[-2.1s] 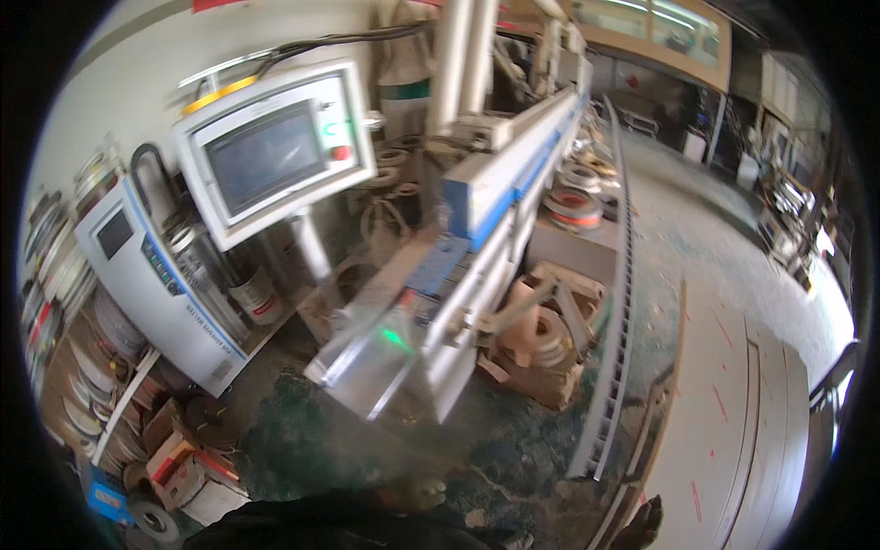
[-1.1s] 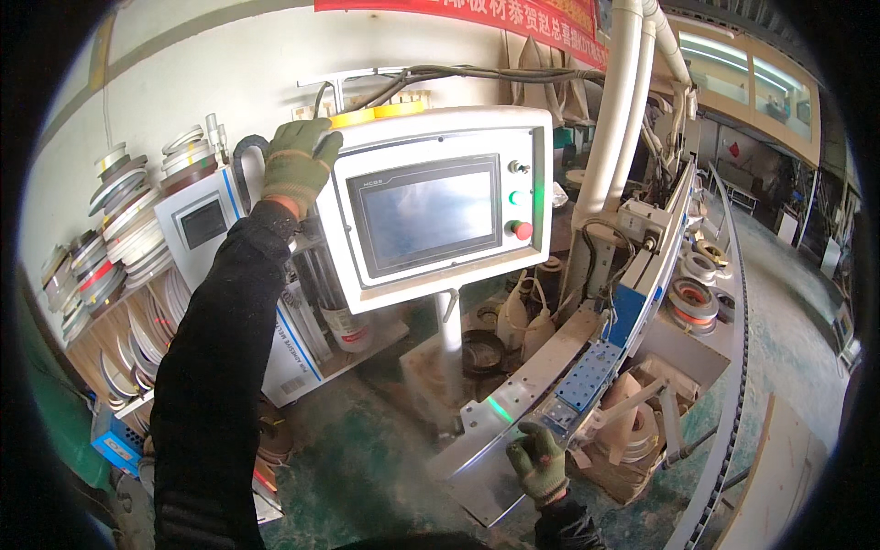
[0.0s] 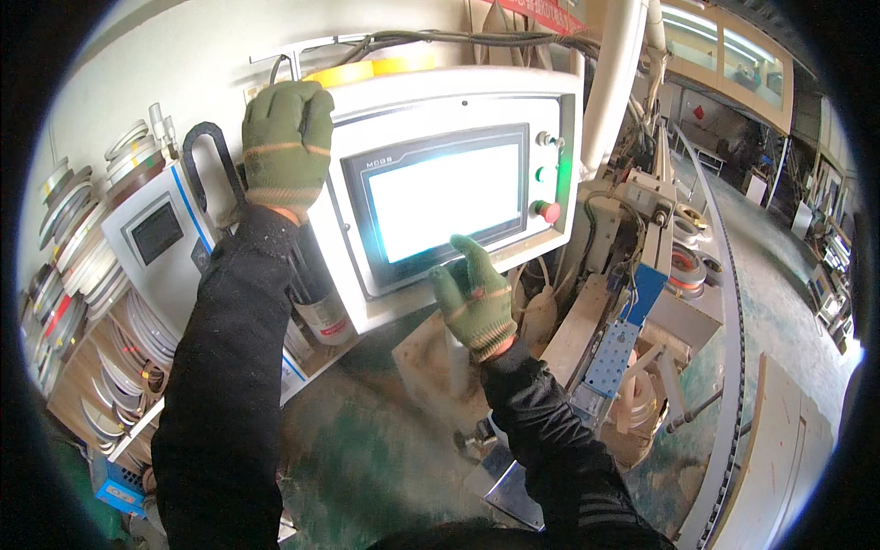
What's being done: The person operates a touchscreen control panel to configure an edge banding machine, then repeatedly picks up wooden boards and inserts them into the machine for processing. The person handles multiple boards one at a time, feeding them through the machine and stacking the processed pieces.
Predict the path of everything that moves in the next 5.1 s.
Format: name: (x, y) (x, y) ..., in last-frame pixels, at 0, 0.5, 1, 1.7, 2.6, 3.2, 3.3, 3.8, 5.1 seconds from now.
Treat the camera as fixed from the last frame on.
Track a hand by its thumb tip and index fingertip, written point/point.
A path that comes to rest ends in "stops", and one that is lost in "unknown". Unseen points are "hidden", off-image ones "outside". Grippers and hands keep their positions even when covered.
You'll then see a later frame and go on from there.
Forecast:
left hand: (320, 110)/(318, 96) (311, 103)/(308, 92) (304, 107)/(303, 93) (280, 100)/(267, 89) (271, 101)/(261, 92) (271, 115)/(284, 90) stops
right hand: (437, 275)/(455, 241) (439, 325)/(445, 308) (447, 313)/(456, 287) (479, 280)/(498, 246) (483, 261)/(504, 227) (483, 255)/(499, 226) (480, 259)/(495, 229) (457, 270)/(471, 232) (459, 259)/(479, 223)

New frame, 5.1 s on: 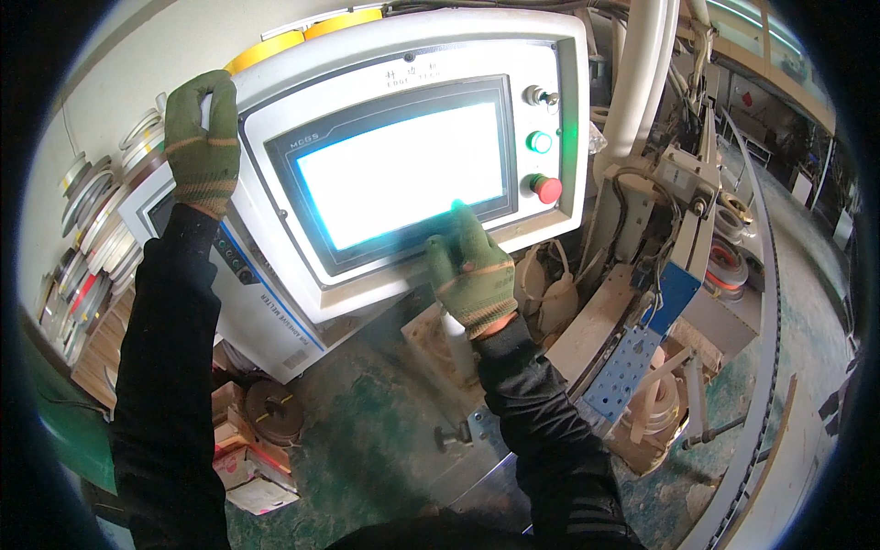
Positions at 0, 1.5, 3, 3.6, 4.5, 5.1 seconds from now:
right hand: (432, 244)/(457, 201) (468, 227)/(492, 192) (448, 237)/(466, 201) (445, 246)/(462, 209) (458, 222)/(476, 181) (437, 250)/(445, 216)

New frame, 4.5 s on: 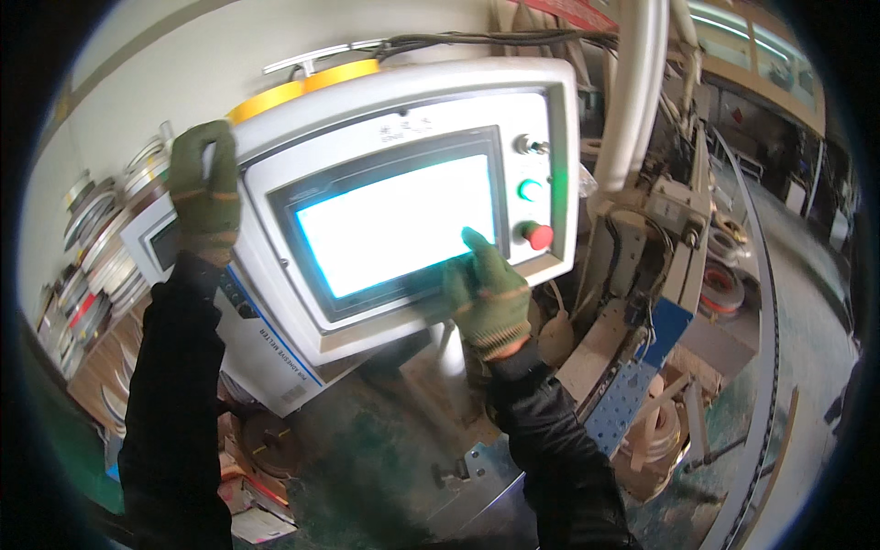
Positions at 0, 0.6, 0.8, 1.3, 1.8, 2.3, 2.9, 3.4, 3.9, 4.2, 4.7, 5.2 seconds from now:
left hand: (219, 152)/(228, 129) (238, 139)/(234, 128) stops
right hand: (452, 270)/(469, 231) (432, 298)/(439, 265) (433, 301)/(438, 272) (440, 259)/(458, 210) (417, 220)/(429, 176) (399, 267)/(404, 227) (372, 259)/(380, 210) (392, 289)/(403, 244) (407, 331)/(412, 300) (403, 343)/(405, 323) (406, 339)/(405, 322) (413, 337)/(411, 311)

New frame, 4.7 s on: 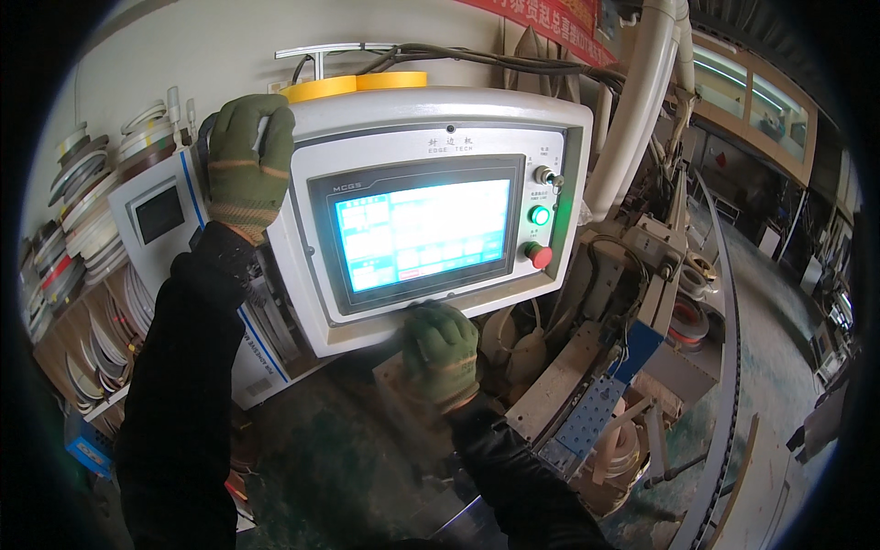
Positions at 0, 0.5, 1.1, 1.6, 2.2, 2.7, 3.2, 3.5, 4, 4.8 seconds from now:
right hand: (409, 338)/(411, 322) (418, 336)/(419, 312) (440, 275)/(467, 226) (424, 276)/(456, 221) (427, 276)/(460, 222) (417, 275)/(448, 220) (433, 263)/(458, 221) (438, 262)/(463, 221) (457, 241)/(480, 204) (483, 235)/(501, 204)

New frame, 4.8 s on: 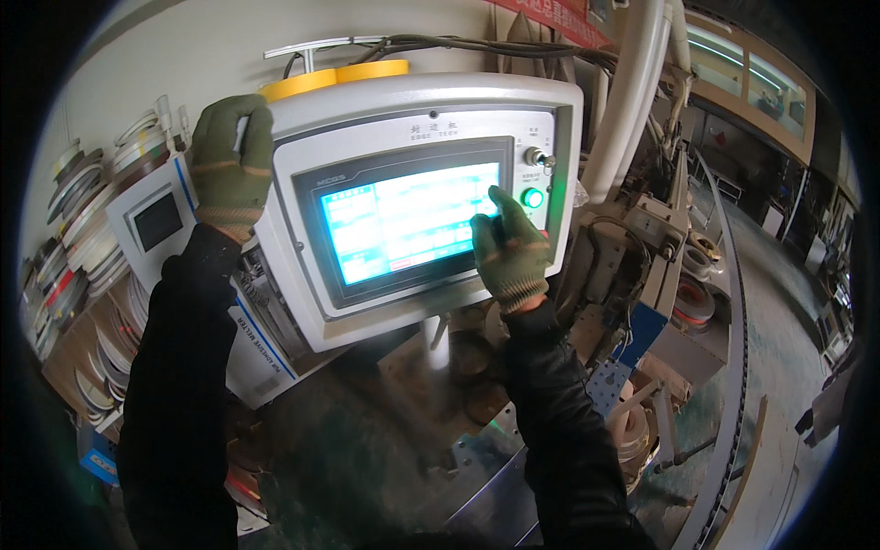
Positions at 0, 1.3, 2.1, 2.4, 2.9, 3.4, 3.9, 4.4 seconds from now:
right hand: (475, 221)/(493, 189) (440, 253)/(455, 218) (457, 250)/(474, 221) (475, 238)/(492, 209) (457, 272)/(470, 243) (445, 282)/(456, 254) (449, 282)/(467, 246) (437, 295)/(443, 274)

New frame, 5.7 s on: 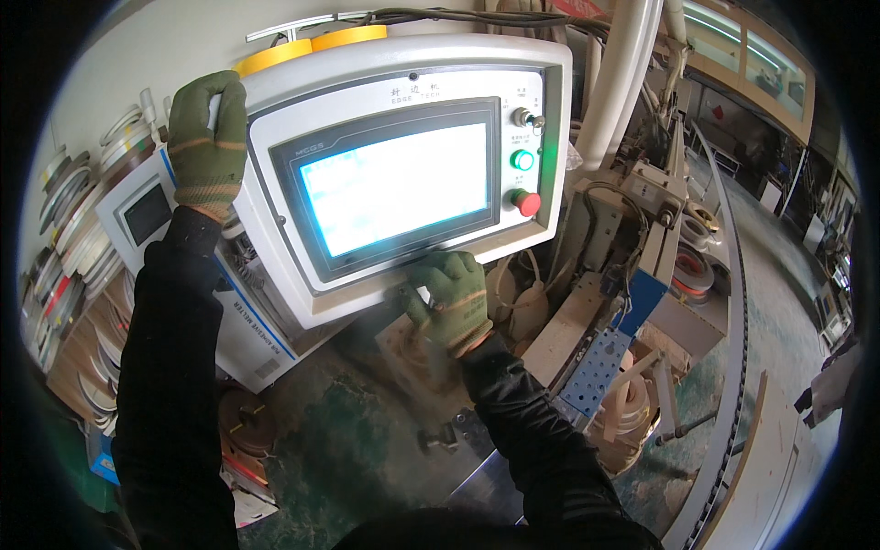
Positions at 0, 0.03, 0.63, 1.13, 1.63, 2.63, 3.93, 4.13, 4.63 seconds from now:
right hand: (415, 290)/(417, 275) (415, 290)/(416, 275) (428, 274)/(435, 242) (421, 268)/(441, 214) (425, 259)/(445, 215) (423, 249)/(437, 212) (365, 227)/(373, 184) (348, 214)/(356, 171) (383, 254)/(383, 213)

